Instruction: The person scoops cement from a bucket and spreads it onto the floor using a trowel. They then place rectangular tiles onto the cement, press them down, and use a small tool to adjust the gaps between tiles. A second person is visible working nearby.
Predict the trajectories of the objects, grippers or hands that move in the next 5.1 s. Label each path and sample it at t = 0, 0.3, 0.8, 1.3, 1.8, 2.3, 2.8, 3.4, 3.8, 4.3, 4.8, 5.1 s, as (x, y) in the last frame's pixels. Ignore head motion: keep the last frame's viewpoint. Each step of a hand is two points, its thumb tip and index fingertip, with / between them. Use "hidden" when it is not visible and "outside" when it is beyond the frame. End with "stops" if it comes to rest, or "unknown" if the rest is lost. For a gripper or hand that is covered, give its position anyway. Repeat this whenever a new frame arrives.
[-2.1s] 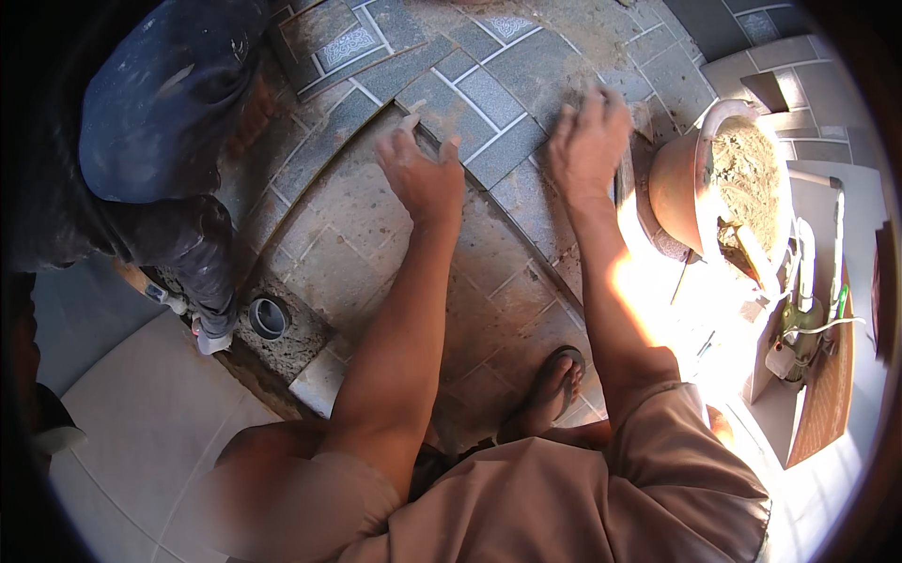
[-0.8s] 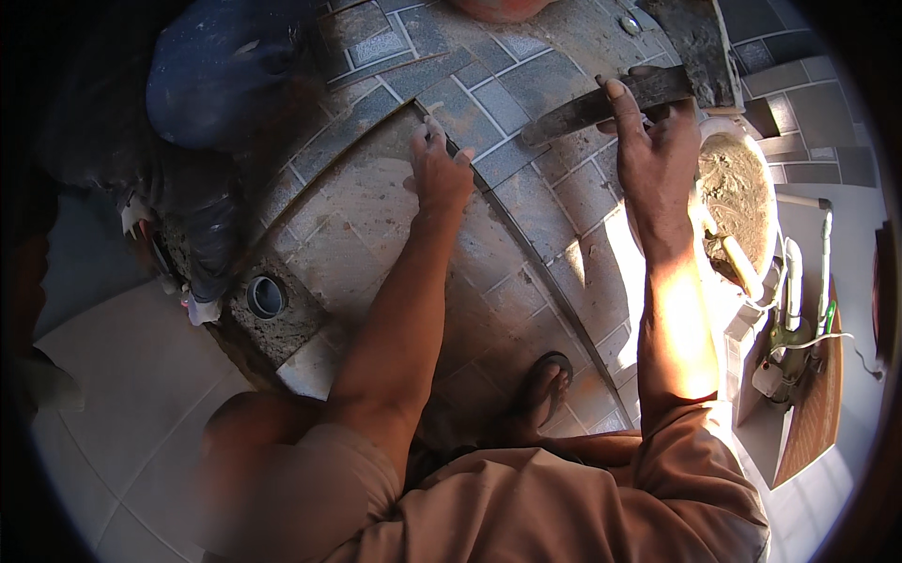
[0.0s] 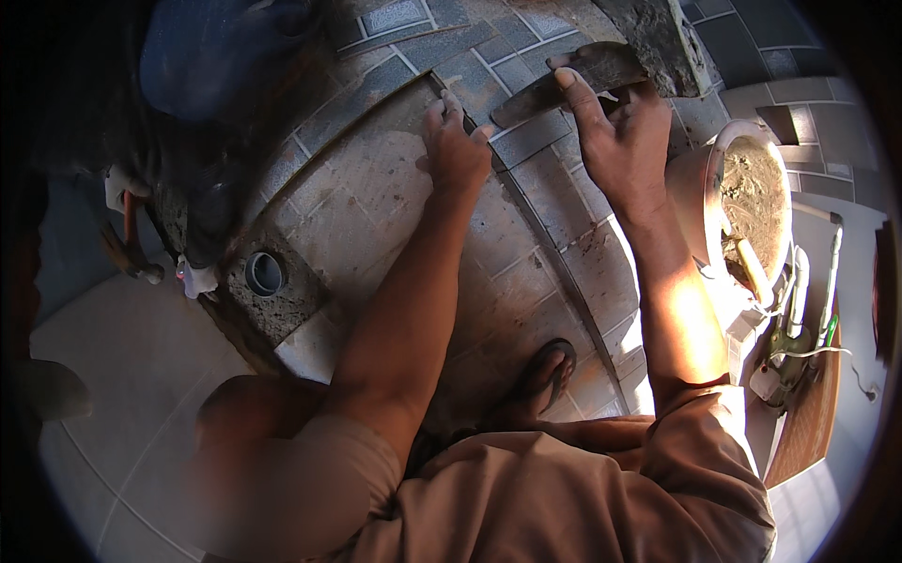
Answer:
wooden-handled hammer: (578, 80) (559, 67) (560, 42) (555, 30) (601, 73) (628, 77) (640, 155) (815, 198) (719, 220) (488, 184) (473, 151) (474, 157)
left hand: (487, 132)/(444, 97) (494, 134)/(450, 97) (493, 135)/(449, 99) (493, 135)/(449, 101) (489, 136)/(453, 102) (468, 133)/(448, 127) (467, 144)/(476, 155) (673, 199)/(655, 172) (451, 39)/(470, 36) (483, 143)/(455, 118) stops
right hand: (561, 76)/(574, 71) (548, 69)/(559, 60) (561, 38)/(576, 34) (555, 24)/(573, 19) (592, 62)/(608, 60) (594, 56)/(603, 66) (609, 95)/(608, 102) (848, 213)/(838, 147) (793, 309)/(780, 266) (536, 255)/(528, 212) (501, 228)/(492, 198) (507, 227)/(493, 200)

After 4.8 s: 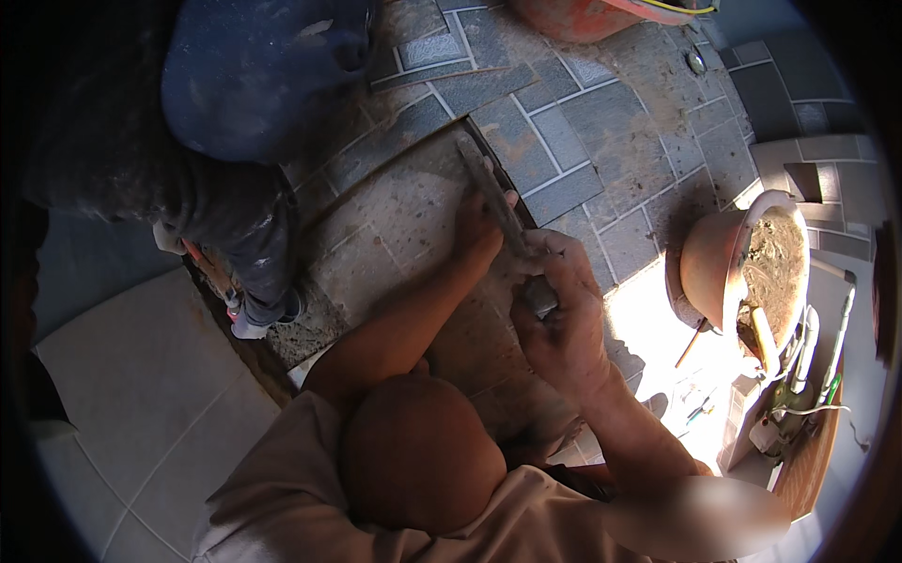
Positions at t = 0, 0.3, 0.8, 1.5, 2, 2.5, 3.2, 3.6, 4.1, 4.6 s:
wooden-handled hammer: (507, 222) (508, 228) (514, 226) (518, 222) (523, 231) (646, 265) (656, 238) (652, 231) (643, 218) (668, 257)
left hand: (513, 192)/(483, 159) (516, 190)/(482, 157) (520, 189)/(488, 158) (513, 198)/(491, 167) (513, 206)/(501, 178) (503, 180)/(494, 181) (522, 222)/(516, 218) (457, 312)/(446, 320) outside outside
right hand: (526, 297)/(521, 269) (532, 295)/(522, 270) (547, 291)/(539, 267) (542, 286)/(541, 262) (545, 299)/(547, 274) (602, 351)/(612, 315) (623, 309)/(629, 271) (597, 296)/(613, 253) (591, 291)/(598, 255) (604, 305)/(616, 279)

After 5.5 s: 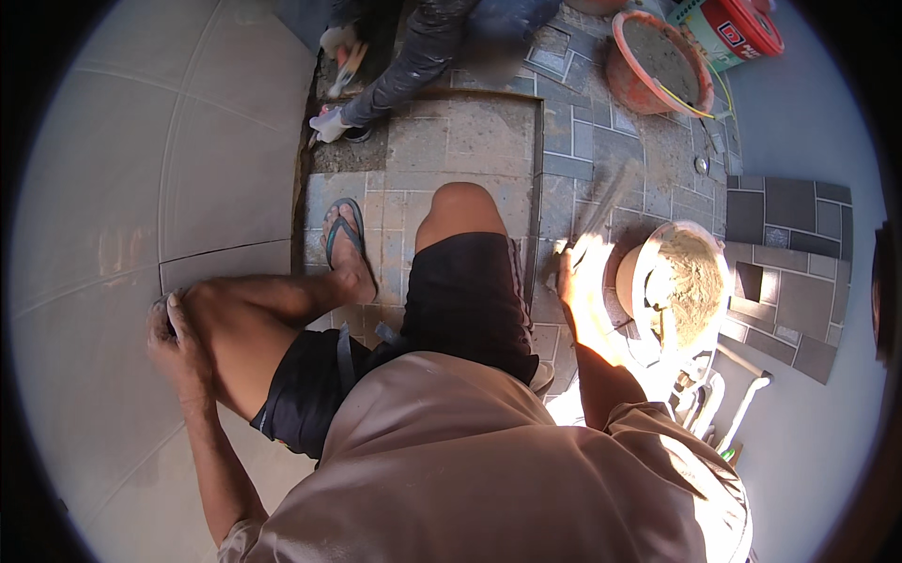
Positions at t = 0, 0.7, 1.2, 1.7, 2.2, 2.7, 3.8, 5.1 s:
wooden-handled hammer: (592, 225) (523, 218) (521, 212) (572, 223) (615, 238) (611, 241) (602, 236) (612, 224)
narrow tile strip with brown back: (538, 137) (538, 137) (538, 137) (538, 137) (538, 137) (543, 142) (513, 147) (627, 239)
left hand: (172, 296)/(178, 294) (166, 303)/(172, 297) (165, 301)/(172, 295) (189, 279)/(190, 279) (519, 156)/(511, 156) (546, 152)/(539, 139) (505, 144)/(496, 140) (659, 238)/(647, 236)
right hand: (566, 250)/(584, 241) (509, 242)/(531, 222) (513, 237)/(533, 215) (551, 239)/(579, 230) (590, 265)/(619, 250) (588, 273)/(617, 256) (579, 277)/(592, 268) (686, 325)/(692, 327)

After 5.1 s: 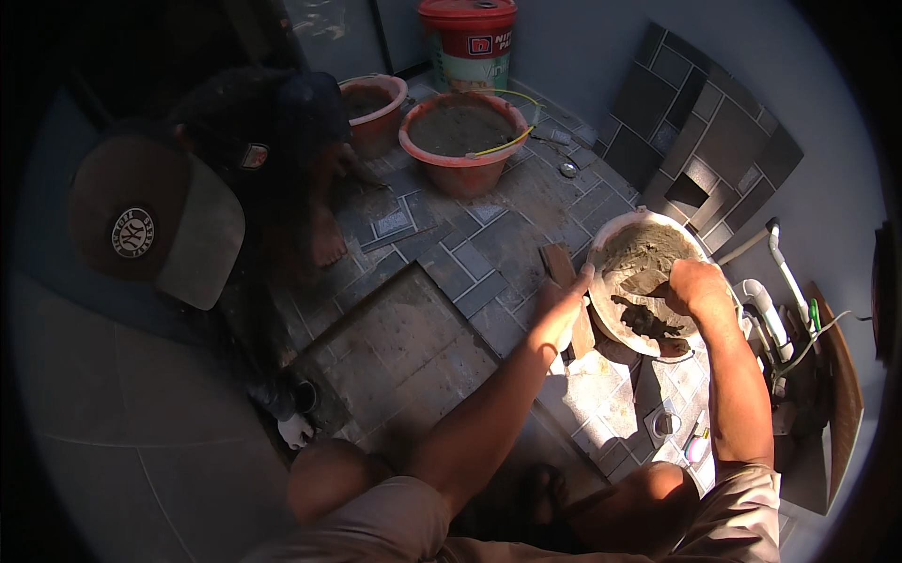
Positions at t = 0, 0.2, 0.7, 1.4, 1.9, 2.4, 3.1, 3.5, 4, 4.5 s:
narrow tile strip with brown back: (569, 298) (520, 298) (461, 259) (424, 246) (430, 234) (477, 208) (567, 274) (578, 299) (590, 314) (587, 314)
wooden-handled trowel: (668, 293) (654, 185) (491, 138) (496, 145) (499, 147) (530, 156) (651, 293) (658, 301) (645, 357) (634, 366)
pale pink cement bucket: (648, 286) (620, 297) (620, 297) (620, 297) (620, 297) (620, 297) (643, 284) (646, 312) (652, 337) (649, 338)
left hand: (589, 268)/(581, 276) (522, 268)/(526, 273) (437, 236)/(453, 232) (399, 227)/(416, 222) (395, 217)/(416, 207) (435, 184)/(461, 177) (598, 263)/(587, 255) (598, 312)/(600, 281) (608, 342)/(606, 309) (604, 343)/(602, 309)
right hand: (678, 294)/(684, 287) (663, 216)/(668, 208) (499, 133)/(508, 144) (501, 151)/(508, 155) (508, 145)/(512, 155) (549, 158)/(554, 172) (667, 305)/(666, 303) (667, 321)/(667, 316) (655, 385)/(653, 380) (641, 382)/(640, 380)

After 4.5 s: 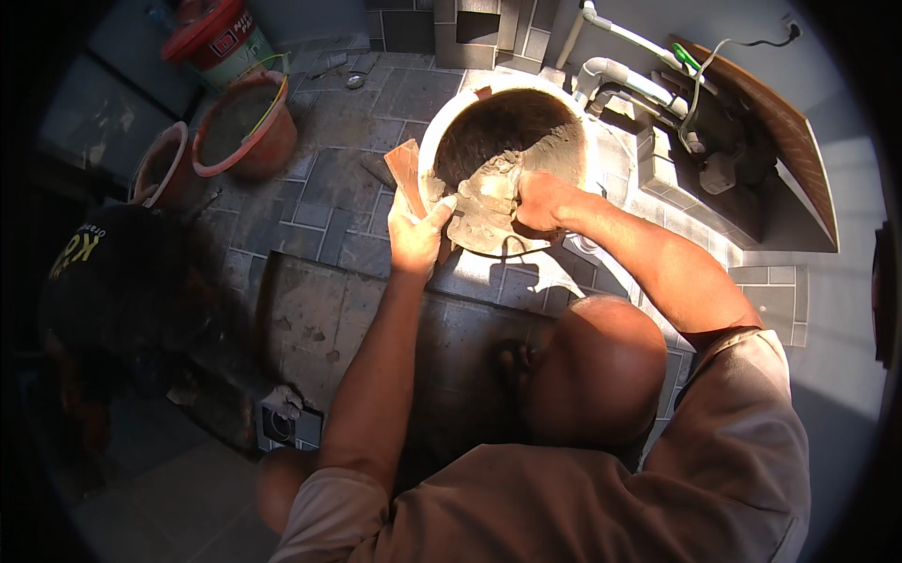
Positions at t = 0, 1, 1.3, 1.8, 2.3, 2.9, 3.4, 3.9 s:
narrow tile strip with brown back: (411, 186) (378, 208) (368, 207) (362, 196) (374, 196) (381, 206) (353, 220) (317, 294)
wooden-handled trowel: (510, 201) (444, 178) (449, 208) (464, 201) (484, 156) (455, 195) (450, 221) (465, 143)
pale pink cement bucket: (507, 166) (463, 127) stops
left hand: (452, 200)/(431, 171) (336, 189)/(383, 176) (328, 193)/(361, 174) (331, 187)/(353, 165) (331, 181)/(369, 157) (343, 188)/(378, 164) (315, 223)/(335, 196) (288, 301)/(304, 281)
right hand: (527, 211)/(528, 211) (487, 214)/(478, 194) (502, 249)/(482, 224) (516, 240)/(495, 217) (530, 200)/(512, 169) (497, 231)/(482, 205) (500, 242)/(475, 218) (465, 136)/(451, 103)

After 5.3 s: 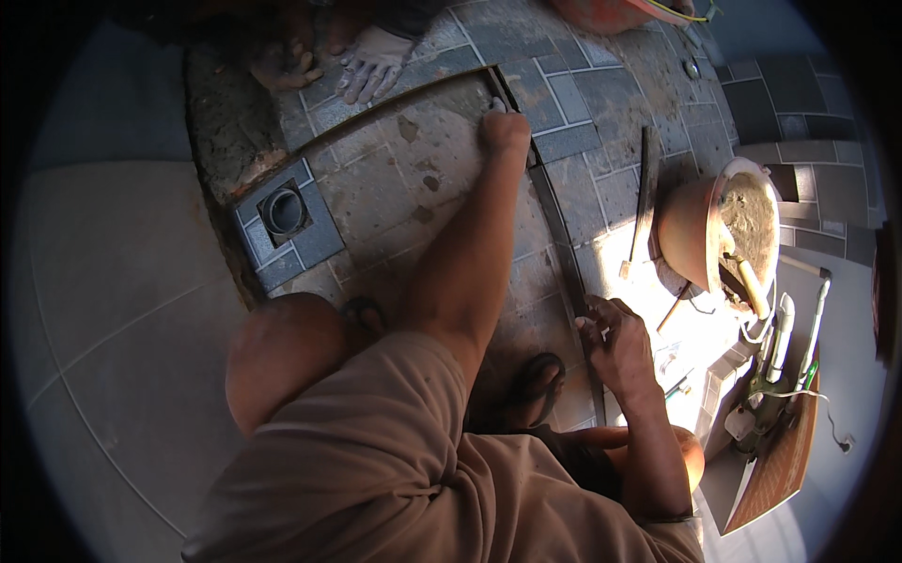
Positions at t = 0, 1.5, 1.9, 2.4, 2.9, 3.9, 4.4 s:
wooden-handled hammer: (644, 204) (647, 207) (617, 214) (538, 251) (535, 236) (536, 210) (521, 185)
left hand: (504, 111)/(501, 106) (534, 139)/(514, 117) (516, 116)/(504, 103) (516, 113)/(488, 77) (517, 113)/(489, 78) (513, 96)/(491, 80) (526, 136)/(502, 105)
right hand: (585, 321)/(591, 300) (641, 238)/(657, 227) (612, 278)/(614, 257) (540, 294)/(559, 253) (538, 280)/(553, 240) (542, 261)/(554, 225) (534, 244)/(549, 196)

